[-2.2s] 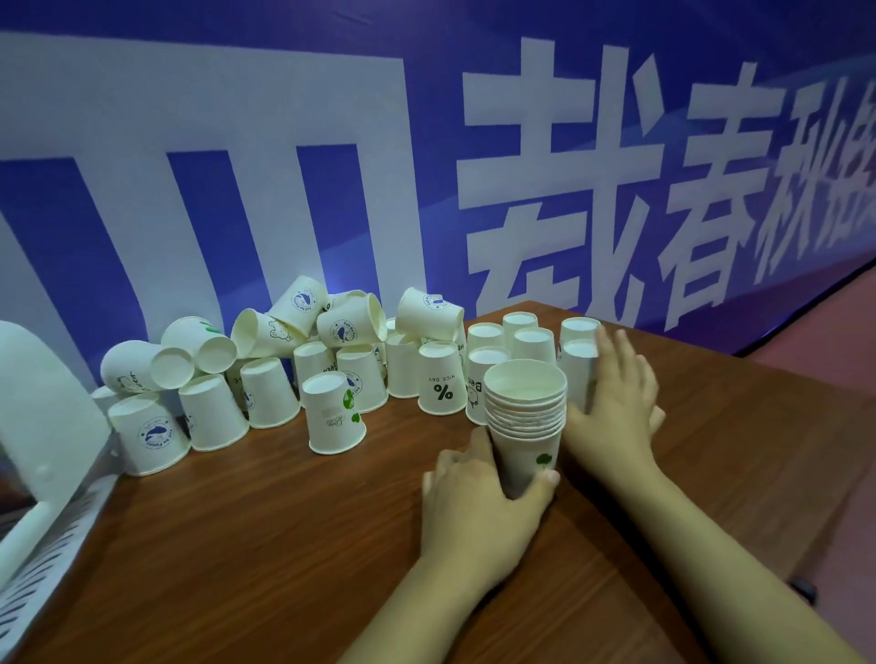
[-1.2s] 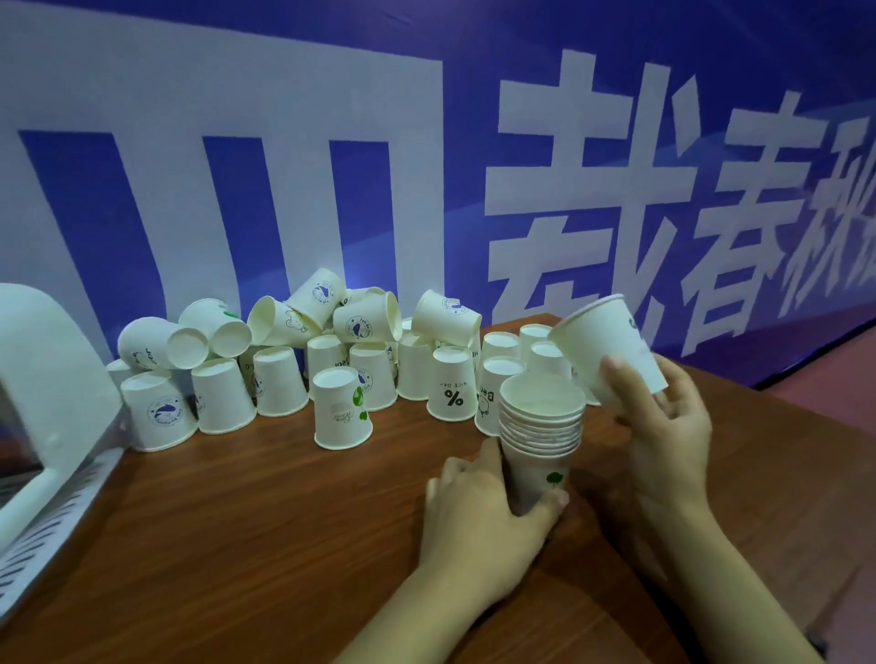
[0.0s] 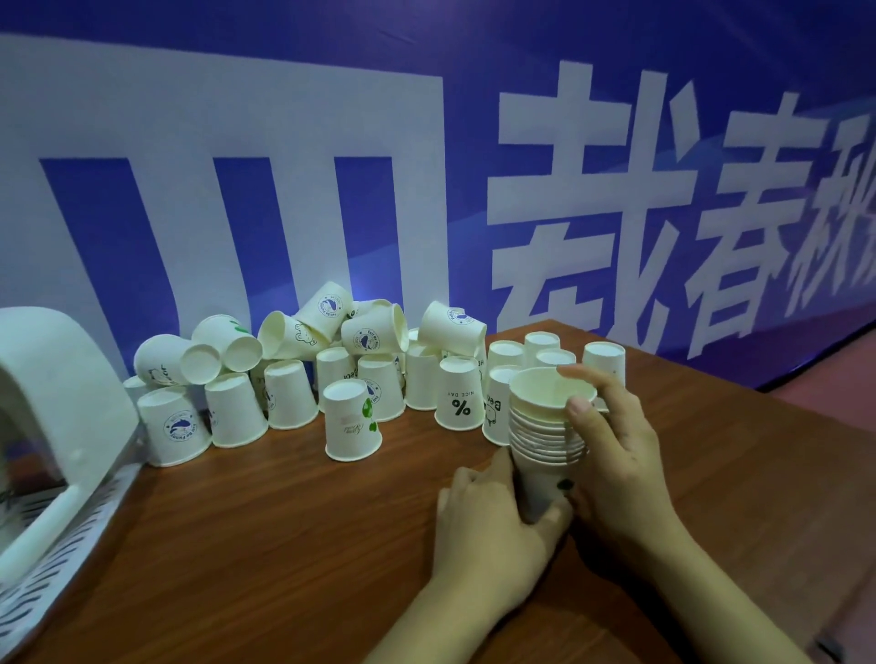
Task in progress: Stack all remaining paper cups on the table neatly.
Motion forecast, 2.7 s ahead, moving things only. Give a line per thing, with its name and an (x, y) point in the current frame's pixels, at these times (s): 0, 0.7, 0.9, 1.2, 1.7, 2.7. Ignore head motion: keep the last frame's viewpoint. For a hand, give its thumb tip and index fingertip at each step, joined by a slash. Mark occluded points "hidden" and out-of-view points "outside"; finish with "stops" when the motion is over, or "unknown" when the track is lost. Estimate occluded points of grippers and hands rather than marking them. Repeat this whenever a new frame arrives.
stack of nested paper cups: (549, 438) (484, 424) (488, 426) (487, 425) (511, 432) (510, 430)
paper cup with bear print: (498, 404) (498, 404) (542, 395) (552, 395) (606, 322) (508, 385)
left hand: (565, 488)/(529, 464) (517, 465)/(468, 440) (519, 464)/(474, 446) (519, 460)/(472, 440) (545, 474)/(494, 454) (538, 475)/(494, 458)
right hand: (576, 396)/(558, 365) (524, 392)/(514, 353) (510, 406)/(534, 390) (517, 403)/(548, 359) (564, 362)/(590, 335) (537, 373)/(509, 364)

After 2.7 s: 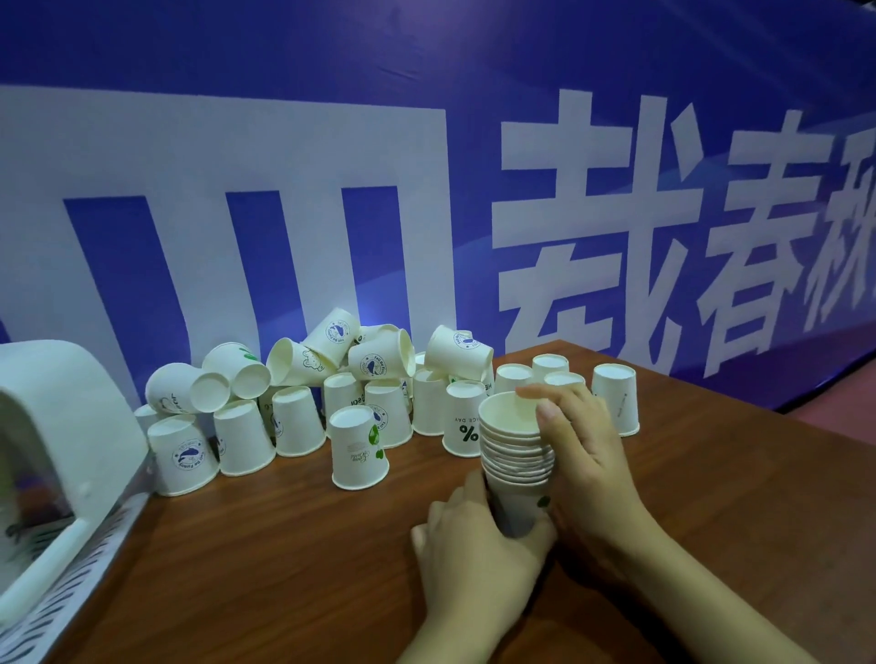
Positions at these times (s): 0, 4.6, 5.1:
paper cup with blue logo: (616, 398) hidden (529, 382)

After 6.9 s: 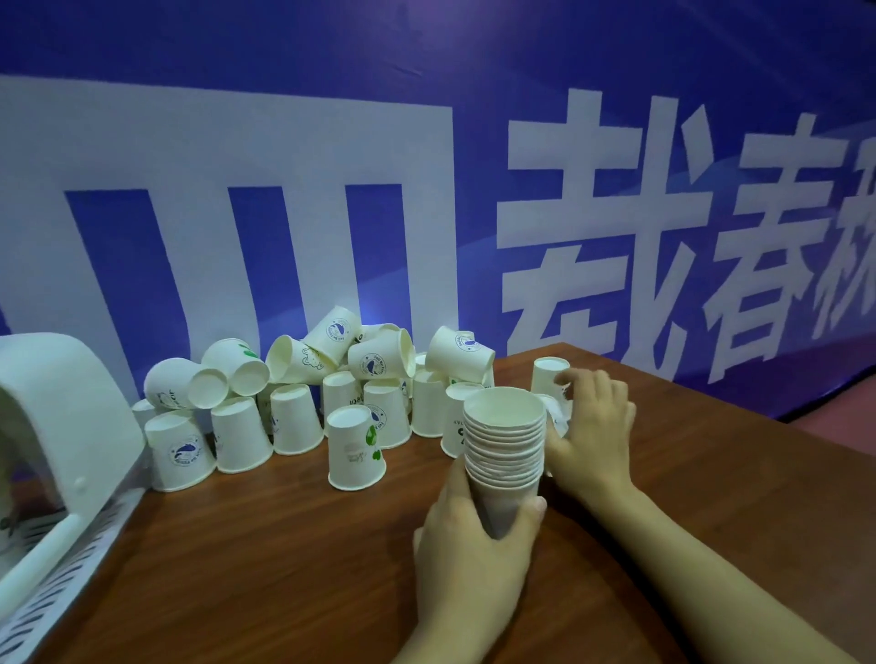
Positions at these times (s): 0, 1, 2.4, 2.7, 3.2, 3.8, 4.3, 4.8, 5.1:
stack of nested paper cups: (504, 457) (516, 468) (494, 448) (446, 444) (433, 446) (519, 453) (504, 440) (497, 444) (467, 441)
paper cup with HELLO smiley: (552, 415) (524, 364) (492, 399) hidden hidden hidden hidden hidden hidden
paper cup with percent sign: (454, 419) (454, 419) (454, 419) (490, 429) (509, 431) (533, 353) (503, 382) hidden hidden
left hand: (547, 498)/(499, 452) (548, 509)/(503, 457) (539, 495)/(478, 459) (479, 477)/(413, 459) (477, 483)/(408, 465) (552, 498)/(499, 443) (540, 486)/(480, 437) (532, 479)/(467, 437) (499, 470)/(431, 447)
right hand: (535, 406)/(559, 381) (511, 390)/(519, 351) (559, 376)/(519, 365) (480, 443)/(459, 396) (487, 454)/(514, 424) (530, 375)/(534, 343) (542, 378)/(525, 338) (531, 382)/(494, 367) (542, 393)/(508, 378)

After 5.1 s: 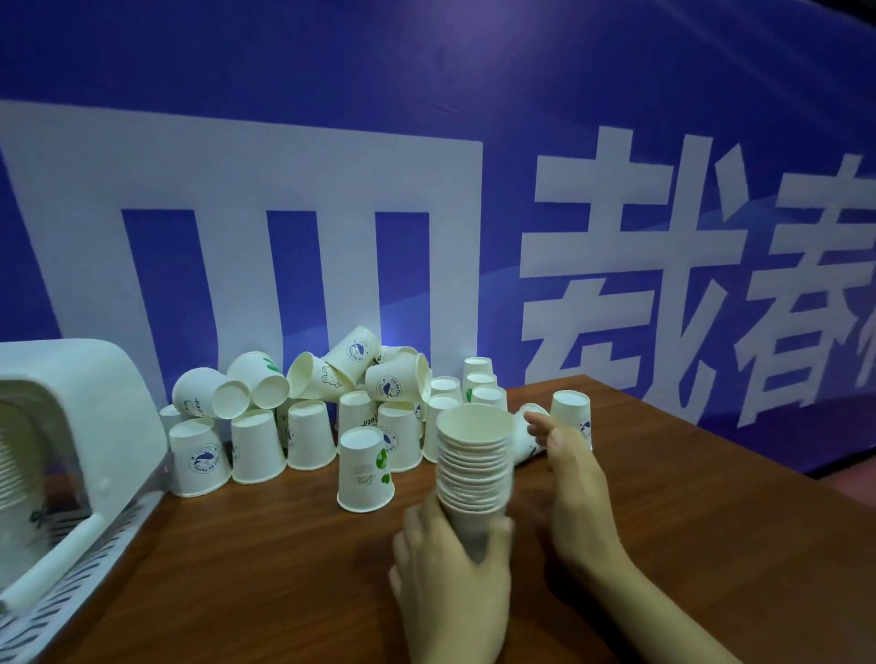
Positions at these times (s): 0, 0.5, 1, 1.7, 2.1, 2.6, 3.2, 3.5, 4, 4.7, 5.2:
stack of nested paper cups: (475, 474) (461, 471) (463, 470) (477, 474) (479, 477) (475, 474) (471, 472) (466, 472) (474, 479) (457, 482) (451, 482)
paper cup with blue whale logo: (527, 431) (525, 433) (523, 439) (519, 373) (498, 377) (467, 418) hidden hidden hidden hidden hidden
paper cup with green leaves: (364, 468) (364, 468) (364, 468) (364, 468) (364, 468) (364, 468) (364, 468) (364, 468) (364, 468) (367, 437) (383, 386)
left hand: (506, 508)/(439, 476) (491, 504)/(418, 478) (491, 504)/(425, 475) (498, 498)/(435, 460) (513, 497)/(448, 459) (499, 522)/(450, 468) (513, 491)/(472, 471) (512, 517)/(445, 477) (408, 478)/(380, 466) (386, 439)/(358, 425) (395, 384)/(366, 352)
right hand: (554, 432)/(521, 414) (529, 432)/(565, 407) (531, 425)/(540, 438) (534, 349)/(544, 321) (513, 358)/(520, 331) (482, 394)/(457, 405) (488, 392)/(462, 394) (476, 414)/(455, 402) (493, 422)/(465, 401) (463, 443)/(432, 419) (449, 445)/(427, 422)

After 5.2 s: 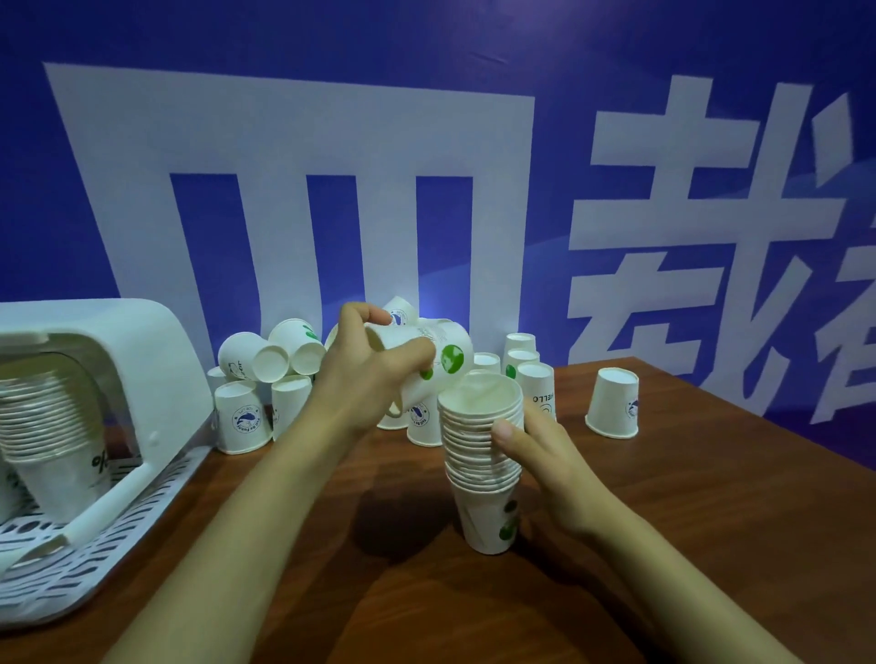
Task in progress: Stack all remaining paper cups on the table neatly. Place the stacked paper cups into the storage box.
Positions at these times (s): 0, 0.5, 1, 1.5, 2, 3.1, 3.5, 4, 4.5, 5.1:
stack of nested paper cups: (483, 460) (469, 470) (473, 462) (462, 456) (408, 464) outside outside outside outside outside
paper cup with green leaves: (415, 356) (473, 330) (477, 379) hidden hidden hidden hidden hidden hidden hidden
left hand: (428, 354)/(399, 321) (502, 336)/(449, 289) (516, 325)/(473, 286) (388, 336)/(425, 349) (441, 532)/(400, 467) outside outside outside outside outside
right hand: (483, 422)/(461, 396) (468, 432)/(449, 395) (470, 434)/(450, 398) (453, 480)/(454, 423) (400, 576)/(390, 483) (229, 597)/(243, 574) (234, 596)/(245, 572) (231, 598)/(242, 572) (237, 595)/(245, 574) (239, 596)/(242, 578)

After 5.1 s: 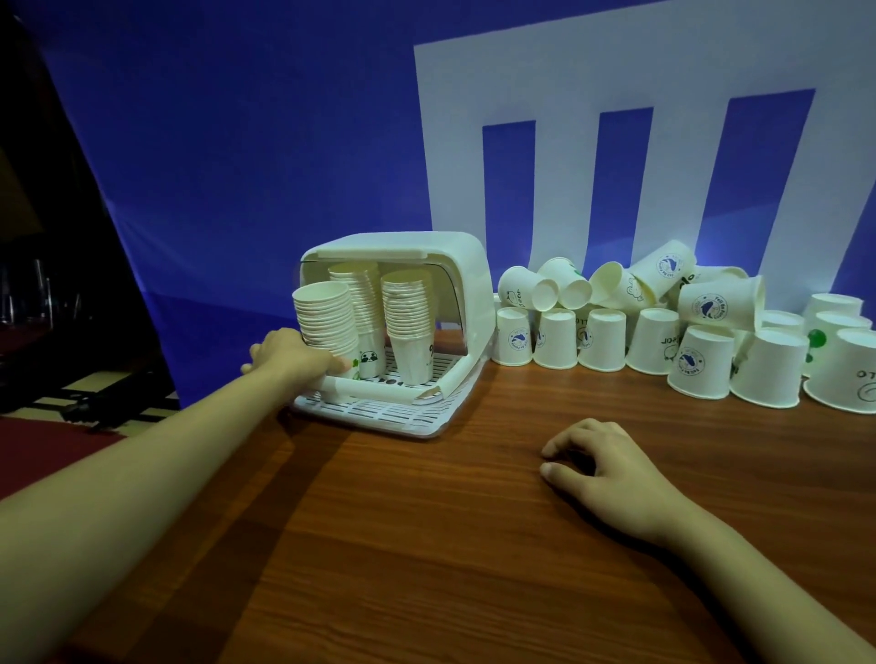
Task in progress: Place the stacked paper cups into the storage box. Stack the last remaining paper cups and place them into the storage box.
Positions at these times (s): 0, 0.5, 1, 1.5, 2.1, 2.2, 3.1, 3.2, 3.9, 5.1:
paper cup with blue logo: (556, 338) (556, 338) (556, 338) (556, 338) (556, 338) (565, 341) (538, 387) (554, 398) (583, 408) (586, 427)
paper cup with blue logo: (702, 361) (702, 361) (702, 361) (702, 361) (702, 361) (702, 361) (702, 361) (702, 361) (665, 398) (587, 355)
left hand: (355, 362)/(317, 362) (338, 356)/(292, 349) (339, 348)/(284, 338) (389, 356)/(375, 326) (561, 364)/(580, 309) (560, 360)/(577, 313) (566, 403)/(534, 383) (586, 427)/(547, 392) (610, 442)/(580, 389) (616, 451)/(593, 419)
right hand: (540, 463)/(539, 452) (540, 463)/(540, 453) (540, 463)/(540, 455) (539, 463)/(540, 454) (592, 420)/(590, 428) (591, 422)/(590, 424) (623, 410)/(622, 402) (646, 407)/(646, 395) (658, 380)/(726, 337) (579, 364)/(598, 320)

